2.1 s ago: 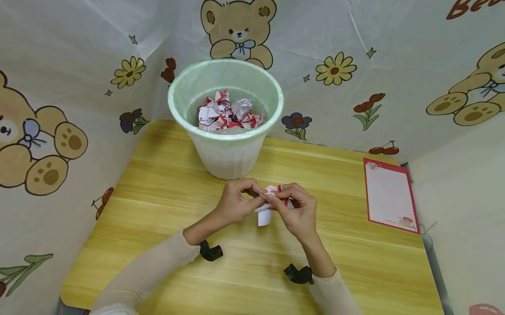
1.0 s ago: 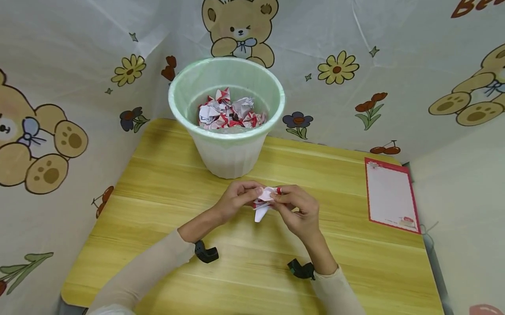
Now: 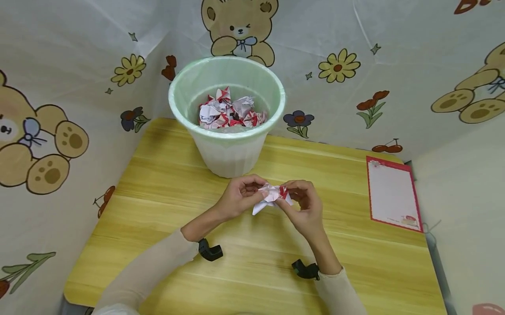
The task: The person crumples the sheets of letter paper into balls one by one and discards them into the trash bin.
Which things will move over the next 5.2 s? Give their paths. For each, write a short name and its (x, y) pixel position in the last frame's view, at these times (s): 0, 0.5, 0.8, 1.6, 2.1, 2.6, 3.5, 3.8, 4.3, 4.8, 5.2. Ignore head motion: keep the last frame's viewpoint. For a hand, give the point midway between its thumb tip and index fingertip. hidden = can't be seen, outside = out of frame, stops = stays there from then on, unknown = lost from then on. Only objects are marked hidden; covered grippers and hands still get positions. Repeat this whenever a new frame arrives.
right hand: (287, 194) (293, 195) (291, 204) (284, 199) (279, 197) (284, 197) (285, 201) (284, 201) (281, 197) (284, 203) (284, 197)

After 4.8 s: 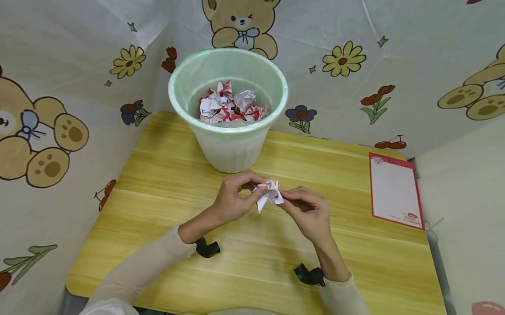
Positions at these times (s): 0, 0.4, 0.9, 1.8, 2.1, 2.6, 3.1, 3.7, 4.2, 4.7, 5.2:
red-bordered white letter paper: (270, 193) (272, 194) (271, 198) (274, 200) (281, 199) (279, 198) (276, 190) (280, 195) (285, 202) (281, 195) (276, 192)
left hand: (271, 188) (274, 190) (273, 196) (275, 200) (280, 199) (280, 203) (278, 195) (280, 199) (281, 206) (279, 201) (276, 195)
right hand: (284, 200) (285, 194) (282, 197) (285, 198) (292, 196) (289, 199) (285, 198) (288, 199) (295, 205) (290, 199) (284, 196)

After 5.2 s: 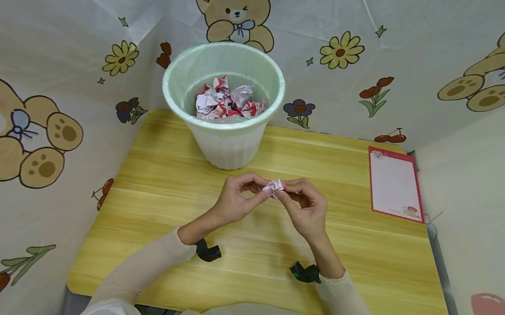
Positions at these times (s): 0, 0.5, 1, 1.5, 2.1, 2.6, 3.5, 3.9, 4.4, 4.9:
red-bordered white letter paper: (274, 188) (269, 184) (262, 184) (264, 187) (262, 189) (260, 187) (244, 157) (235, 128) (224, 95) (216, 91)
left hand: (274, 191) (269, 187) (260, 185) (263, 188) (261, 191) (258, 189) (241, 160) (231, 131) (219, 96) (215, 88)
right hand: (282, 193) (284, 181) (298, 147) (299, 95) (284, 82) stops

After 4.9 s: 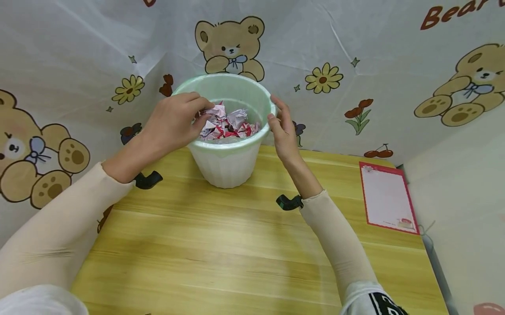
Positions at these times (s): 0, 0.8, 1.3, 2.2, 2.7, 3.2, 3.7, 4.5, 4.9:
red-bordered white letter paper: (387, 197) (387, 197) (387, 197) (387, 197) (383, 195) (351, 191) (296, 203) (272, 215) (273, 216)
left hand: (213, 111) (209, 108) (198, 127) (206, 176) (219, 189) (235, 198) (256, 209) (259, 217) (259, 215)
right hand: (274, 105) (277, 108) (316, 133) (404, 194) (399, 200) (364, 202) (310, 211) (290, 222) (292, 219)

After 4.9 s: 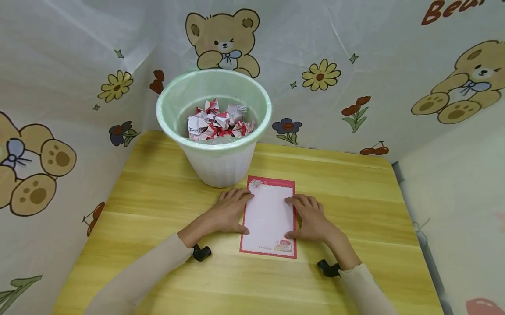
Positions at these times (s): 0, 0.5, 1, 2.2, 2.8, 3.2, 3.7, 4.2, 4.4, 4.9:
red-bordered white letter paper: (269, 217) (269, 217) (270, 218) (276, 202) (273, 206) (273, 205) (272, 205) (266, 206) stops
left hand: (255, 215) (255, 217) (255, 218) (252, 188) (252, 193) (250, 193) (254, 194) (269, 198) (268, 197) (270, 193)
right hand: (288, 218) (290, 217) (292, 221) (311, 191) (307, 199) (306, 200) (299, 200) (280, 200) stops

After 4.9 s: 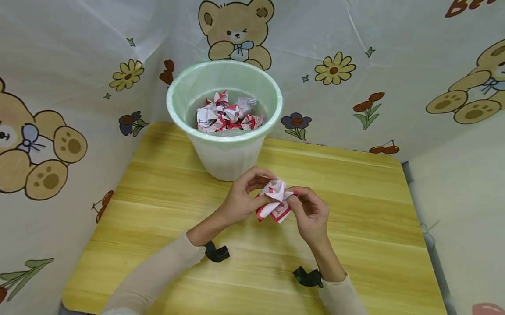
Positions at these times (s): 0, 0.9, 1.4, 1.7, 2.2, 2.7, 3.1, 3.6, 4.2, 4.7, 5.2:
red-bordered white letter paper: (275, 200) (271, 200) (278, 197) (281, 199) (280, 200) (277, 204) (274, 198) (280, 202) (275, 199) (276, 195) (277, 211)
left hand: (278, 189) (274, 198) (276, 192) (276, 194) (279, 196) (278, 197) (273, 191) (277, 194) (275, 199) (278, 200) (276, 209)
right hand: (293, 195) (283, 194) (293, 192) (297, 194) (292, 196) (287, 199) (288, 197) (287, 202) (286, 203) (287, 199) (287, 213)

